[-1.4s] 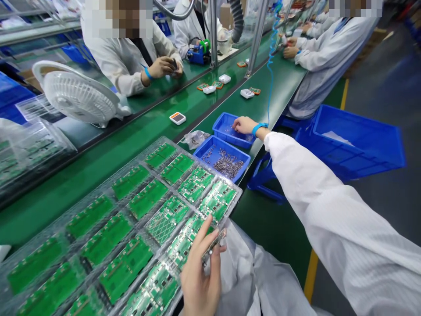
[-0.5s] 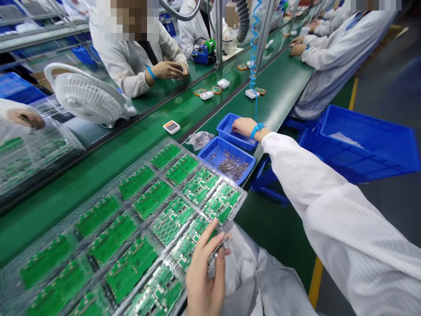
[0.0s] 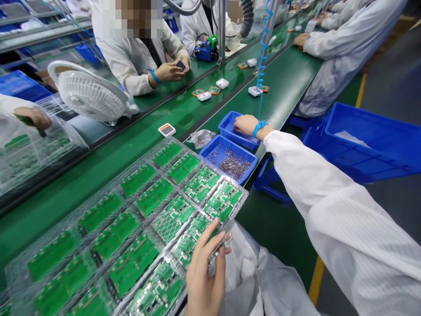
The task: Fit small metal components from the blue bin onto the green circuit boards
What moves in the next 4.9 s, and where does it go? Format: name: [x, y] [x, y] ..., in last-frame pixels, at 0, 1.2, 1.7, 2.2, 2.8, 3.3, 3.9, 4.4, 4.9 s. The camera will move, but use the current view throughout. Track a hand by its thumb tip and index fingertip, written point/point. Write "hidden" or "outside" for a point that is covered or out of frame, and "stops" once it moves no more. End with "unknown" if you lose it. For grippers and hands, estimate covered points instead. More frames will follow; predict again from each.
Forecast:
green circuit board: [219, 247] [199, 250] [197, 257] [201, 253] [203, 251] [176, 262] [167, 226] stops
left hand: [216, 248]/[222, 234] [209, 246]/[210, 244] [202, 255]/[204, 243] [210, 257]/[195, 241] [213, 259]/[198, 243] [181, 265]/[160, 252] [167, 284]/[149, 273] [174, 280]/[171, 263] [162, 263]/[149, 248]
right hand: [236, 128]/[237, 132] [210, 243]/[214, 246] [210, 240]/[215, 247] [211, 234]/[216, 244] [209, 235]/[214, 244] [187, 263]/[189, 246] [162, 227]/[168, 228] [201, 205]/[199, 204] [216, 210]/[209, 205]

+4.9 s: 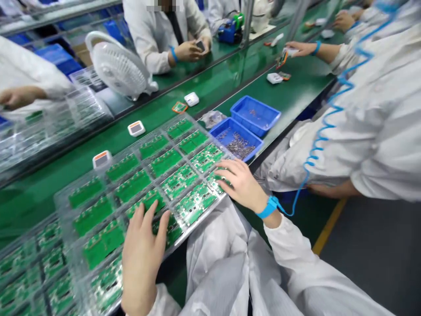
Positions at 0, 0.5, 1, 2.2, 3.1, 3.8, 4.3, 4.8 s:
green circuit board: [153, 201] [151, 200] [140, 220] [144, 220] [145, 219] [147, 218] [147, 218] [200, 200]
left hand: [167, 213]/[157, 203] [162, 208]/[156, 201] [155, 212]/[133, 210] [147, 219]/[140, 220] [147, 219]/[144, 223] [150, 218]/[146, 223] [150, 216]/[142, 215] [208, 197]/[208, 194]
right hand: [217, 181]/[213, 176] [234, 169]/[228, 169] [240, 139]/[234, 140] [235, 142]/[232, 142] [233, 133]/[233, 134] [233, 137]/[232, 139] [231, 136]/[234, 139] [214, 190]/[214, 191]

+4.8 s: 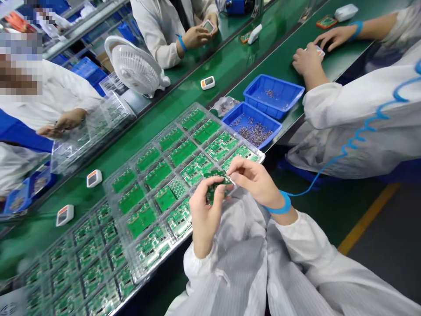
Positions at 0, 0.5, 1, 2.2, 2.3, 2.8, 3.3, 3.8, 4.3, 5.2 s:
green circuit board: [216, 185] [216, 185] [211, 183] [220, 194] [220, 194] [220, 196] [222, 195] [223, 196] [225, 195] [224, 191]
left hand: [222, 182]/[223, 180] [226, 191]/[223, 188] [220, 190]/[224, 188] [225, 198]/[219, 181] [224, 198]/[219, 181] [225, 198]/[225, 181] [222, 196]/[230, 183] [223, 197]/[231, 182] [229, 200]/[223, 182] [228, 191]/[223, 180]
right hand: [227, 174]/[228, 176] [230, 185]/[228, 186] [226, 191]/[225, 186] [230, 182]/[232, 185] [232, 181]/[233, 186] [231, 182]/[232, 187] [229, 183]/[232, 187] [229, 183]/[232, 186] [235, 185]/[232, 185] [262, 147]/[258, 157]

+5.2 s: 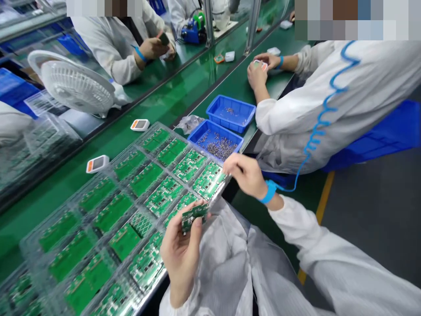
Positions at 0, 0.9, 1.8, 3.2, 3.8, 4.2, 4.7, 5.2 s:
green circuit board: [194, 218] [191, 215] [185, 207] [196, 214] [195, 216] [193, 217] [111, 244] [133, 227]
left hand: [198, 216]/[192, 205] [192, 217]/[191, 208] [189, 210]/[196, 205] [201, 219]/[186, 200] [202, 223]/[189, 205] [199, 223]/[188, 206] [125, 243]/[87, 245] [130, 243]/[121, 231]
right hand: [226, 165]/[225, 174] [238, 111]/[239, 111] [202, 142]/[205, 143] [205, 201]/[210, 210] [203, 203]/[209, 213] [201, 205]/[207, 214] [196, 214]/[199, 216] [204, 207]/[208, 210]

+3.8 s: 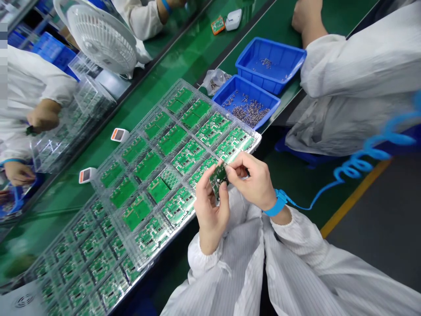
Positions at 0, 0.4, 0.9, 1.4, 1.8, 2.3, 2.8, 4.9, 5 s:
green circuit board: [218, 177] [216, 178] [148, 189] [163, 180] stops
green circuit board: [159, 189] [159, 189] hidden hidden hidden hidden hidden hidden [201, 186]
left hand: [224, 184]/[214, 165] [222, 185]/[212, 167] [158, 190]/[131, 186] [162, 191]/[155, 182] [184, 194]/[164, 175] [175, 197]/[159, 177] [180, 198]/[174, 188] unknown
right hand: [227, 166]/[233, 176] [225, 168]/[230, 177] [219, 176]/[222, 177] [228, 171]/[231, 174] [227, 170]/[230, 173] [229, 169]/[232, 170] [230, 168]/[233, 170] [256, 94]/[247, 97] [254, 92]/[246, 94]

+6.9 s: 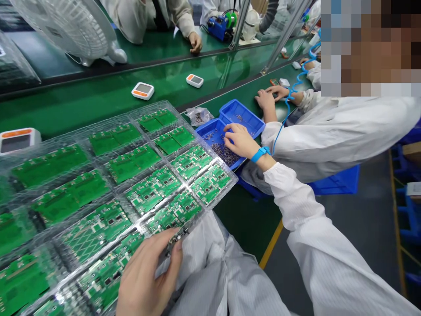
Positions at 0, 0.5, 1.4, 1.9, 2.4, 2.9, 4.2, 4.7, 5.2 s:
green circuit board: [170, 249] [175, 240] [153, 227] [171, 217] [172, 220] [175, 222] [181, 221] [186, 222] [187, 225]
left hand: [174, 242]/[178, 236] [175, 240]/[179, 234] [156, 234]/[143, 217] [181, 228]/[185, 226] [180, 230]/[186, 226] [187, 230]/[188, 232] [186, 232]/[190, 232] [190, 235]/[195, 234] [197, 238]/[197, 236]
right hand: [225, 139]/[224, 143] [218, 140]/[213, 142] [214, 153]/[216, 157] [191, 219]/[188, 230] [190, 219]/[187, 227] [191, 226]/[189, 232] [192, 224]/[190, 231] [199, 231]/[193, 235] [199, 240]/[198, 242]

